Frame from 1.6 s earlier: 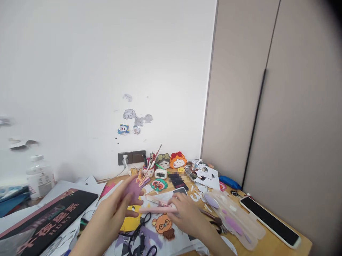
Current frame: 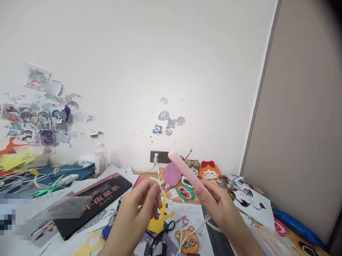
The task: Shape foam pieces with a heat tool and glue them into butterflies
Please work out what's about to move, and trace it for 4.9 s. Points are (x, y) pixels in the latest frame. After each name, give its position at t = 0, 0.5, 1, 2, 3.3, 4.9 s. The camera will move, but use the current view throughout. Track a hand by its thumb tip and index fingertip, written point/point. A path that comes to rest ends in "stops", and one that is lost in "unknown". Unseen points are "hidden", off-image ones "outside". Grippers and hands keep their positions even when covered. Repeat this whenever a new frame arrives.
purple foam petal: (171, 174) (161, 184) (164, 184) (168, 185) (152, 189) (167, 180)
pink mini flat iron: (188, 174) (180, 182) (197, 177) (165, 203) (165, 211) (174, 196)
left hand: (159, 184)/(160, 200) (163, 190)/(159, 214) unknown
right hand: (194, 186)/(198, 201) (184, 193)/(188, 204) (208, 181)/(195, 196) (182, 207)/(168, 208) (173, 208)/(164, 223) (184, 199)/(174, 210)

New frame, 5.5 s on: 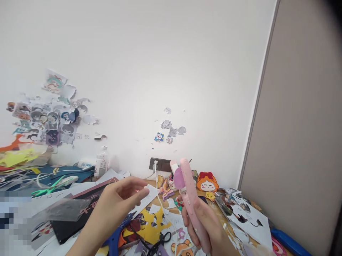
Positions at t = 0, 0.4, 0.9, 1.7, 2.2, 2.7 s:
purple foam petal: (180, 178) (187, 174) (182, 176) (165, 188) (166, 186) (167, 202)
pink mini flat iron: (192, 201) (198, 198) (194, 198) (177, 197) (194, 196) (185, 201)
left hand: (149, 187)/(146, 186) (153, 187)/(146, 200) (127, 174)/(122, 188) (167, 195)/(162, 211) (162, 195)/(156, 215) (158, 195)/(153, 210)
right hand: (194, 196)/(185, 218) (202, 192)/(186, 201) (196, 193)/(188, 213) (181, 202)/(174, 201) (197, 192)/(189, 207) (189, 201)/(183, 222)

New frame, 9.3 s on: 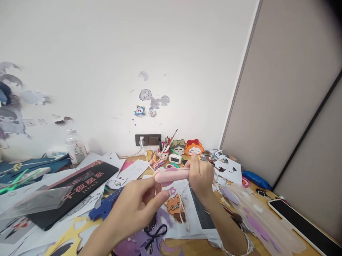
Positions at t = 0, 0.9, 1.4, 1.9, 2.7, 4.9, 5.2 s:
purple foam petal: (169, 178) (174, 178) (178, 178) (175, 180) hidden (195, 168) (202, 167)
pink mini flat iron: (177, 174) (179, 195) (183, 182) (176, 186) (162, 177) (207, 160) (206, 160)
clear plastic case with cartoon figure: hidden hidden hidden hidden hidden (2, 228) (110, 166)
left hand: (169, 190)/(155, 202) (166, 214)/(153, 223) (169, 206)/(155, 211) (169, 193)/(160, 201) (141, 170)/(130, 187) (37, 211)/(35, 203) (112, 165)/(113, 158)
right hand: (194, 154)/(184, 172) (200, 167)/(191, 177) (205, 154)/(195, 173) (197, 156)/(192, 174) (174, 161)/(183, 188) (215, 144)/(213, 162) (214, 143)/(214, 163)

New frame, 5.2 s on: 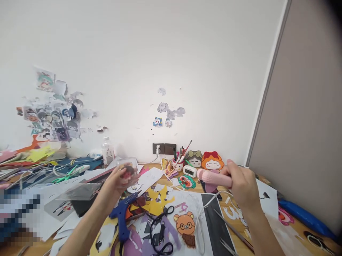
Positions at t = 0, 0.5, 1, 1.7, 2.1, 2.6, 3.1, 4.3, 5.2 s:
purple foam petal: (211, 186) (204, 181) (194, 192) (198, 194) (197, 195) hidden hidden hidden hidden
pink mini flat iron: (216, 178) (208, 175) (197, 184) (201, 185) (200, 184) (200, 185) (199, 185) (197, 186) (196, 189)
clear plastic case with cartoon figure: (127, 171) (143, 163) (142, 162) (152, 168) (156, 169) (145, 169) (138, 178) (148, 188) (168, 187)
left hand: (129, 170)/(130, 164) (138, 161)/(142, 154) (138, 158)/(141, 152) (148, 162)/(150, 162) (150, 166)/(151, 163) (145, 169)/(151, 166) (147, 168)/(145, 176) (155, 170)/(154, 184) (160, 180)/(164, 181)
right hand: (227, 161)/(226, 183) (217, 159)/(216, 180) (204, 168)/(205, 187) (207, 168)/(204, 188) (207, 167)/(204, 186) (210, 167)/(204, 185) (208, 166)/(203, 186) (206, 166)/(202, 184) (204, 169)/(200, 187)

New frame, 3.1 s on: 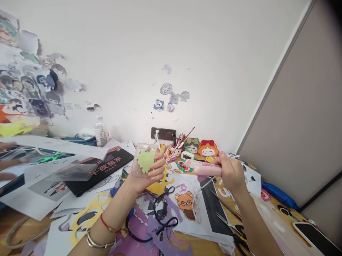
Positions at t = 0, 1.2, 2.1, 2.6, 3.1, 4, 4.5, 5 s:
pink mini flat iron: (207, 169) (205, 170) (204, 173) (210, 171) (203, 175) (212, 166) (222, 161) (226, 159)
clear plastic case with cartoon figure: (144, 161) (156, 171) (170, 170) (176, 173) (150, 169) stops
left hand: (155, 151)/(154, 159) (164, 153)/(164, 167) (164, 164)/(167, 165) (169, 167)/(172, 169) (168, 158)/(177, 165) (187, 229)/(185, 227) (185, 230)/(187, 224) (186, 230)/(195, 228)
right hand: (219, 152)/(210, 170) (216, 152)/(208, 168) (213, 154)/(207, 171) (220, 152)/(211, 169) (217, 154)/(210, 172) (227, 155)/(217, 160) (235, 154)/(224, 159) (242, 153)/(229, 159)

